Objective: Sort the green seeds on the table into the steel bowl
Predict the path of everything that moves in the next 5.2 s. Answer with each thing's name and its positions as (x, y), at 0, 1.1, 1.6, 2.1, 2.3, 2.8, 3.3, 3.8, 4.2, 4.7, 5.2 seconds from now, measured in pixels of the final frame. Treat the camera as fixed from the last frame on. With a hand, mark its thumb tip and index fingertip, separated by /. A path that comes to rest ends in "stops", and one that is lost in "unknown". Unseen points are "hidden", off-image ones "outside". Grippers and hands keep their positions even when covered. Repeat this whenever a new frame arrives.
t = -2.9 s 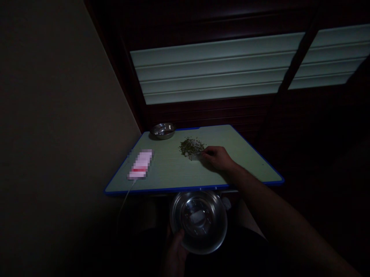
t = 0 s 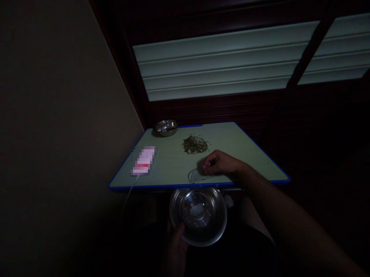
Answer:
clear plastic semicircular scraper: (199, 176) (200, 176) (203, 150) (201, 150) (200, 150) (200, 151) (200, 152) (201, 152) (201, 153) (199, 156) (197, 162)
right hand: (203, 176)/(204, 172) (204, 175)/(206, 172) (210, 150)/(207, 150) (206, 152)/(204, 151) (205, 152)/(203, 151) (206, 152)/(203, 152) (206, 152)/(204, 153) (207, 152)/(205, 153) (207, 152)/(206, 154) (205, 154)/(204, 156) (203, 161)/(206, 162)

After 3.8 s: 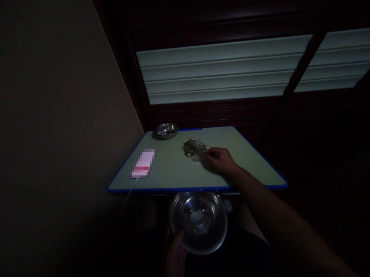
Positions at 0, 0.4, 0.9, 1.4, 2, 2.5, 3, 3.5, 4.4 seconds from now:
clear plastic semicircular scraper: (200, 156) (200, 157) (199, 160) (196, 166) (199, 172) (201, 178) (202, 180) (198, 170) (207, 152)
right hand: (206, 157)/(204, 157) (206, 156)/(205, 158) (205, 158)/(204, 160) (202, 165)/(205, 166) (204, 171)/(209, 170) (206, 177)/(208, 176) (207, 179)/(208, 178) (206, 167)/(208, 167) (212, 153)/(210, 154)

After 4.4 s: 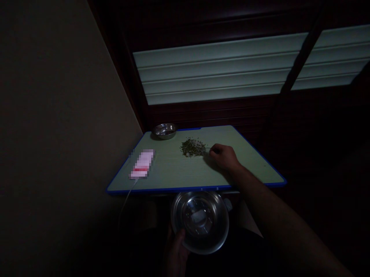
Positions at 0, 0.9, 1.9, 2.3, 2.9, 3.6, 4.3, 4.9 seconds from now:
clear plastic semicircular scraper: (206, 152) (205, 153) (203, 154) (201, 159) (199, 163) (199, 168) (204, 170) (205, 179)
right hand: (211, 153)/(209, 154) (211, 154)/(209, 155) (209, 155)/(209, 157) (207, 156)/(207, 159) (204, 162)/(207, 164) (204, 167)/(208, 167) (208, 168)/(213, 169) (210, 176)/(212, 176)

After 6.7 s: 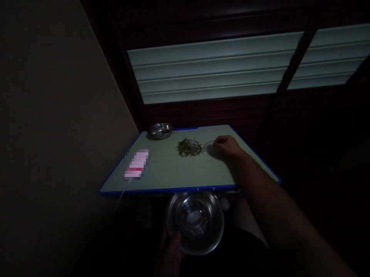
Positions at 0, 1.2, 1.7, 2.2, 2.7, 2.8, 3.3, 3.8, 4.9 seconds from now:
large steel bowl: (195, 222) (194, 222) (194, 223) (194, 223) (195, 223) (195, 223) (196, 223) (196, 223) (203, 221)
clear plastic semicircular scraper: (209, 146) (207, 148) (208, 148) (207, 149) (206, 150) (206, 150) (205, 152) (203, 157) (205, 171)
left hand: (175, 228)/(171, 212) (176, 230)/(171, 212) (174, 230)/(171, 213) (176, 229)/(170, 213) (175, 228)/(171, 213) (175, 228)/(171, 212) (175, 229)/(172, 212) (177, 229)/(172, 212) (182, 225)/(178, 209)
right hand: (213, 145)/(214, 146) (210, 147)/(212, 149) (211, 147)/(212, 148) (211, 148)/(211, 149) (210, 149)/(211, 150) (209, 150)/(211, 150) (209, 151)/(211, 152) (208, 158)/(207, 154) (205, 170)/(209, 167)

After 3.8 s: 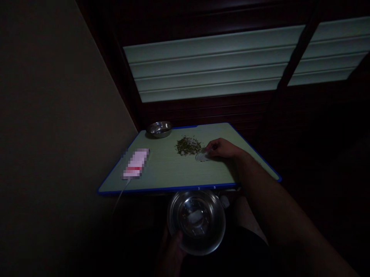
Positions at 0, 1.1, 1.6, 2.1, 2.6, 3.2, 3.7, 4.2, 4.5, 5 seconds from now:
large steel bowl: (196, 222) (203, 219) (202, 218) (203, 219) (201, 219) (199, 220) stops
clear plastic semicircular scraper: (203, 155) (205, 169) (203, 177) (204, 180) (196, 151) (202, 146) (200, 149) stops
right hand: (208, 157)/(207, 153) (205, 169)/(209, 166) (203, 177)/(206, 172) (205, 181)/(206, 177) (201, 151)/(202, 149) (207, 146)/(207, 147) (205, 148)/(204, 149) stops

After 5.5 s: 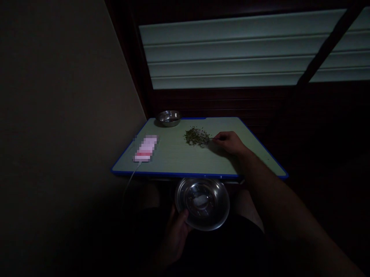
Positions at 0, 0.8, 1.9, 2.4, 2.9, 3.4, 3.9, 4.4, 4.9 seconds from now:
clear plastic semicircular scraper: (208, 142) (208, 143) (211, 144) (212, 144) (208, 146) (205, 148) (204, 157) (208, 163) (209, 170)
right hand: (212, 141)/(214, 142) (211, 142)/(214, 143) (214, 142)/(216, 143) (215, 142)/(217, 143) (213, 144)/(215, 145) (209, 147)/(212, 147) (205, 158)/(207, 155) (211, 163)/(210, 157) (212, 169)/(210, 165)

